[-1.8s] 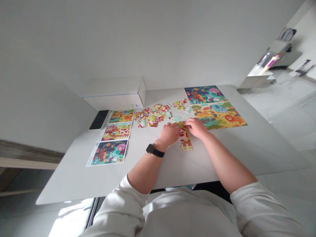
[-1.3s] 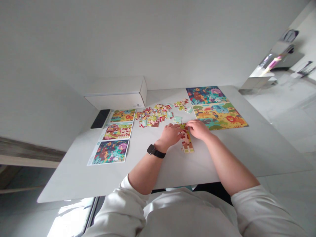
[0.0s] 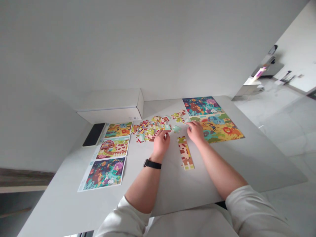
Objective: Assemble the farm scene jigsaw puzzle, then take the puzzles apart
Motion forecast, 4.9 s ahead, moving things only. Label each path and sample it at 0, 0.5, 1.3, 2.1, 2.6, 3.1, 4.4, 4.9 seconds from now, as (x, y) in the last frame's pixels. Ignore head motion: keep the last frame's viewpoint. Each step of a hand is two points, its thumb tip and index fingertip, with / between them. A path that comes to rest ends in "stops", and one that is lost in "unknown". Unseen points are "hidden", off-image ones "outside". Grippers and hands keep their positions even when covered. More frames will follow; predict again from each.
mint green corner puzzle piece: (186, 120) (188, 122) (188, 122) (179, 130) (182, 127) (181, 131) (181, 134) (181, 135)
left hand: (167, 135)/(171, 132) (168, 135)/(172, 132) (170, 135)/(173, 132) (177, 133)/(173, 134) (180, 141)/(178, 137) (186, 157)/(185, 147) (182, 148)/(182, 140) (184, 153)/(183, 142)
right hand: (189, 128)/(185, 124) (188, 124)/(190, 123) (189, 123)/(190, 121) (180, 132)/(182, 130) (185, 129)/(185, 126) (185, 133)/(183, 130) (185, 135)/(182, 133) (185, 137)/(183, 136)

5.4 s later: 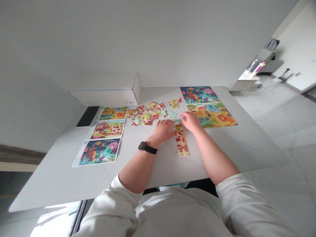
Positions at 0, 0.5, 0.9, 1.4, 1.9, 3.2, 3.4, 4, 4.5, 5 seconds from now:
mint green edge puzzle piece: (173, 115) (173, 115) (173, 115) (171, 114) (171, 114) (174, 119) (173, 120) (173, 124) stops
left hand: (177, 131)/(176, 123) (167, 124)/(168, 117) (165, 122)/(165, 116) (160, 118)/(158, 106) (163, 114)/(163, 109) (170, 124)/(174, 117) (170, 124)/(175, 118) (165, 126)/(170, 124) stops
right hand: (182, 118)/(179, 117) (175, 121)/(172, 118) (173, 121)/(172, 116) (173, 118)/(173, 113) (173, 115)/(176, 112) (175, 116)/(176, 116) (175, 117)/(175, 117) (179, 120)/(174, 120) (178, 122)/(174, 122) (177, 123)/(174, 122)

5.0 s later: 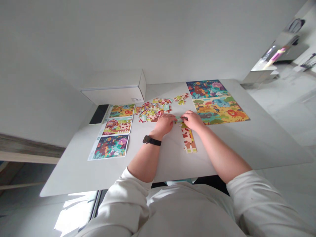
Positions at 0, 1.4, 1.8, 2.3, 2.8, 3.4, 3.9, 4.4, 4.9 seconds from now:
pale green sky puzzle piece: (167, 107) (167, 107) (167, 107) (167, 107) (167, 107) (167, 106) (167, 102) (166, 114) (174, 114)
left hand: (170, 122)/(177, 122) (155, 112)/(159, 106) (155, 112)/(156, 106) (158, 117)/(160, 116) (162, 109)/(163, 105) (164, 109)/(171, 105) (165, 104)/(169, 101) (168, 113)/(163, 111) (165, 111)/(164, 109)
right hand: (183, 119)/(180, 118) (182, 120)/(179, 118) (184, 116)/(180, 115) (188, 111)/(183, 111) (189, 109)/(184, 109) (190, 108)/(185, 109) (190, 108)/(186, 109) (179, 113)/(178, 109) (177, 116)/(178, 115)

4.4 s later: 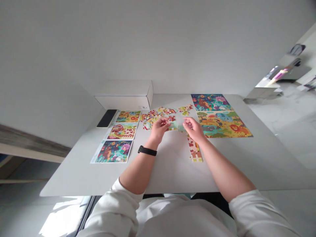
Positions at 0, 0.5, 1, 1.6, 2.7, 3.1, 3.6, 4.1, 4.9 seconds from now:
pale green sky puzzle piece: (170, 124) (178, 125) (178, 126) stops
left hand: (172, 123)/(168, 121) (170, 121)/(168, 119) (175, 131)/(177, 126) (172, 132)/(175, 129) (177, 136)/(180, 132) (178, 136)/(180, 130) (178, 135)/(180, 129) (178, 135)/(178, 130) (138, 124)/(139, 123)
right hand: (183, 124)/(183, 120) (181, 127)/(182, 126) (181, 127)/(181, 126) (187, 125)/(185, 124) (188, 134)/(183, 131) (188, 136)/(184, 131) (188, 134)/(184, 129) (188, 135)/(186, 130) (186, 130)/(184, 130)

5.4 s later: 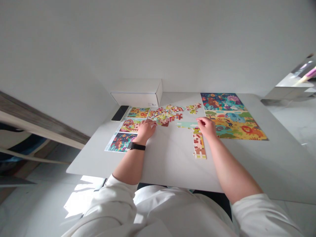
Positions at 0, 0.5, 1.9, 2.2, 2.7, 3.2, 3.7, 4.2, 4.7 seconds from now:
fence pattern puzzle piece: hidden hidden (186, 133) (189, 134) (189, 138) (190, 151) stops
left hand: (155, 126)/(156, 123) (165, 114)/(164, 111) (186, 133)/(181, 128) (187, 134)/(182, 129) (189, 144)/(189, 137) (189, 155)/(194, 150) (190, 158)/(194, 152) stops
right hand: (199, 120)/(196, 121) (201, 118)/(197, 118) (189, 135)/(191, 134) (190, 136)/(192, 135) (191, 135)/(192, 135) (204, 141)/(201, 139) (199, 153)/(196, 153) (197, 153)/(195, 151) (195, 155)/(194, 151)

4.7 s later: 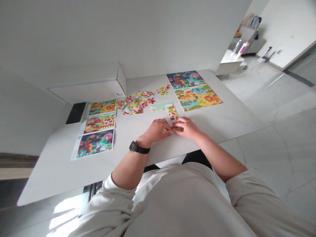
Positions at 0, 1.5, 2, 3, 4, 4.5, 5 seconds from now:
left hand: (170, 133)/(172, 131) (130, 113)/(129, 108) (132, 115)/(130, 110) (131, 115)/(128, 109) (138, 118)/(137, 111) (139, 117)/(137, 111) (140, 118)/(139, 110)
right hand: (174, 131)/(172, 128) (166, 110)/(163, 110) (166, 110)/(164, 112) (166, 111)/(164, 113) (167, 110)/(164, 112) (167, 110)/(165, 111) (148, 108)/(142, 105)

